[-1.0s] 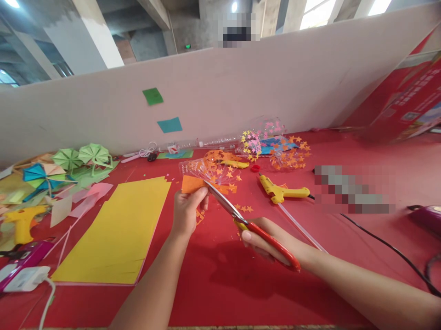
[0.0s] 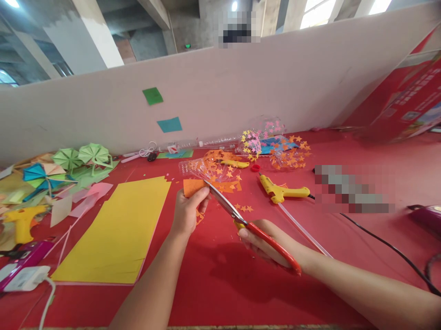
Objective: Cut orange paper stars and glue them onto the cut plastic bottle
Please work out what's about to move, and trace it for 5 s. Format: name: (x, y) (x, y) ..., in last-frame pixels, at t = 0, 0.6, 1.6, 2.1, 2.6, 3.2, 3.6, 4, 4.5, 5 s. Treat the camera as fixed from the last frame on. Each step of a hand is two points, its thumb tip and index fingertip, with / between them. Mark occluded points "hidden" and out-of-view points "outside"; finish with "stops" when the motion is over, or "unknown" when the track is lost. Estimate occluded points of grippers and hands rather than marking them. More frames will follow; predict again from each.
orange paper piece: (194, 187) (193, 183) (198, 174) (199, 174) (200, 175) (196, 174) (197, 175) (197, 174) (205, 171) (207, 173)
right hand: (232, 235)/(254, 250) (232, 234)/(256, 246) (235, 235)/(258, 246) (238, 233)/(255, 247) (236, 230)/(255, 247) (233, 232)/(259, 244) (233, 230)/(259, 243) (233, 233)/(257, 243) (232, 232)/(258, 243) (237, 231)/(255, 248)

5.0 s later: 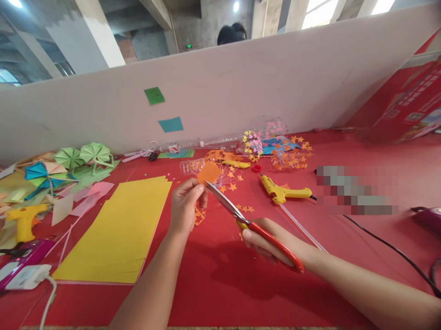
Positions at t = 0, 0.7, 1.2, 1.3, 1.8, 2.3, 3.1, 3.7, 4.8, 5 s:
orange paper piece: (209, 173) (209, 174) (208, 175) (208, 175) (208, 176) (199, 173) (202, 175) (202, 175) (209, 179) (211, 183)
left hand: (202, 186)/(203, 196) (202, 186)/(203, 195) (201, 186)/(201, 196) (201, 186)/(200, 196) (200, 187)/(200, 196) (202, 188)/(205, 199) (205, 188)/(210, 201) (206, 188)/(209, 202) (199, 185)/(199, 195) (200, 187)/(200, 196)

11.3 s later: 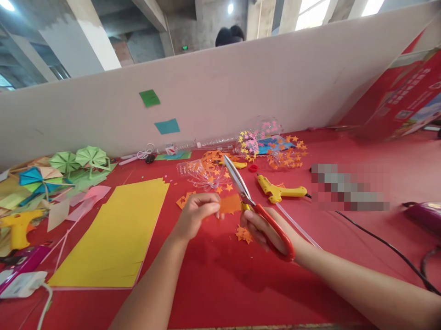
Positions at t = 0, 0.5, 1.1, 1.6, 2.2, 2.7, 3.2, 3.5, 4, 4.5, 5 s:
red-handled scissors: (252, 204) (258, 202) (258, 202) (256, 203) (245, 215) (242, 218) stops
orange paper piece: (230, 204) (238, 217) (238, 217) (238, 217) (202, 183) (195, 178) (199, 181) stops
small orange paper star: hidden (228, 206) (225, 215) (223, 223) stops
left hand: (218, 204)/(216, 217) (227, 205)/(226, 216) (231, 220)/(223, 226) (230, 201)/(234, 213) (203, 187)/(202, 194) (198, 181)/(199, 187) (205, 184)/(205, 192) stops
right hand: (240, 210)/(248, 229) (242, 219)/(263, 233) (243, 222)/(264, 237) (240, 221)/(261, 233) (240, 227)/(253, 239) (231, 234)/(253, 239) (233, 230)/(254, 240) (232, 232)/(255, 242) (231, 228)/(247, 243) stops

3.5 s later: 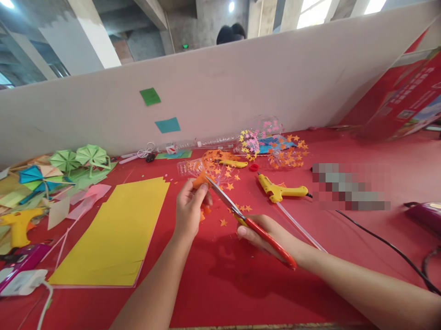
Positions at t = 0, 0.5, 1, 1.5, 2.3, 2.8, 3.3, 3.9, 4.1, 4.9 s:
left hand: (207, 183)/(207, 190) (207, 184)/(206, 192) (206, 184)/(206, 192) (206, 185)/(206, 192) (209, 189)/(211, 199) (210, 189)/(211, 200) (210, 189)/(212, 200) (207, 189)/(209, 199) (203, 186)/(206, 192) (198, 183)/(197, 191)

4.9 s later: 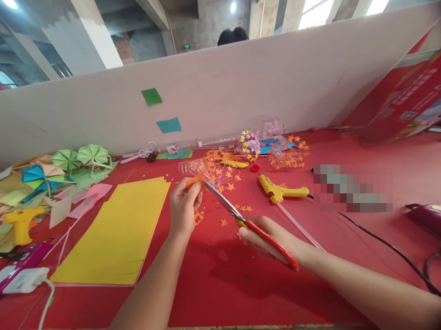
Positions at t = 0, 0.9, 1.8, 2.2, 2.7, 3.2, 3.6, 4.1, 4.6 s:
orange paper piece: (195, 181) (195, 182) (194, 182) (193, 183) (194, 185) (194, 184) (194, 184) (201, 190) (202, 190)

